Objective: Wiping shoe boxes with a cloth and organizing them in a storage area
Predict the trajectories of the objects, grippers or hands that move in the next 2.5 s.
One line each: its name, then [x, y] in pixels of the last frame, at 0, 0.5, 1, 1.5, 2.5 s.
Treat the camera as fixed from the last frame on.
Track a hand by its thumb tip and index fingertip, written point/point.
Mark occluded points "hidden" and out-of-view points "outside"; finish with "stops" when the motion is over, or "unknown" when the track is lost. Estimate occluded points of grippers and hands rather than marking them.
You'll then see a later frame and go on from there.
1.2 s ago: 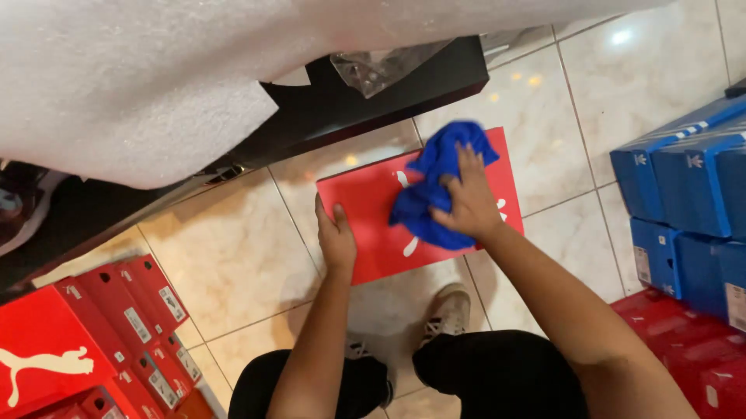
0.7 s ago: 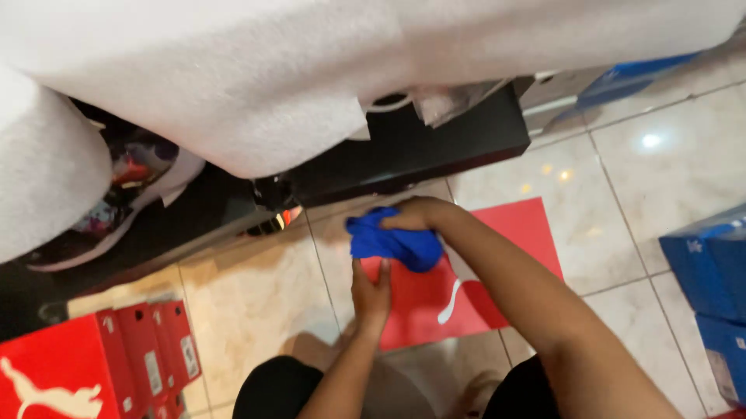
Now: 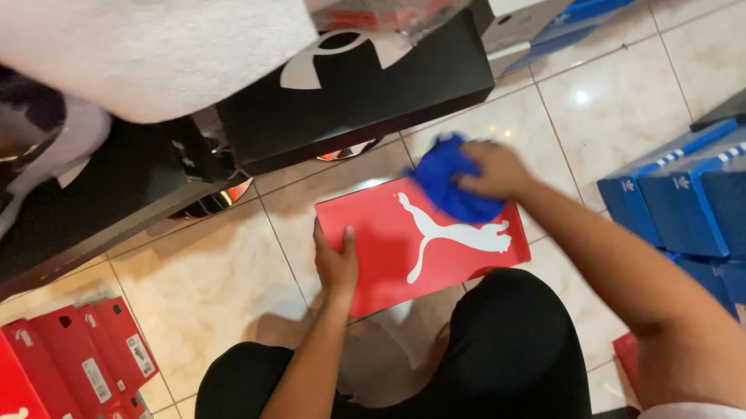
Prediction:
red Puma shoe box: [422, 241] [417, 225] [421, 207] [423, 204] [457, 261]
blue cloth: [452, 183] [517, 240] [461, 240] [440, 236] hidden
left hand: [349, 228]/[317, 220] [347, 225]/[317, 216] [348, 216]/[316, 209] [350, 217]/[317, 210] [389, 373]/[373, 370]
right hand: [457, 181]/[460, 154] [518, 238]/[522, 230] [450, 271]/[444, 270] [448, 277]/[425, 267] unknown

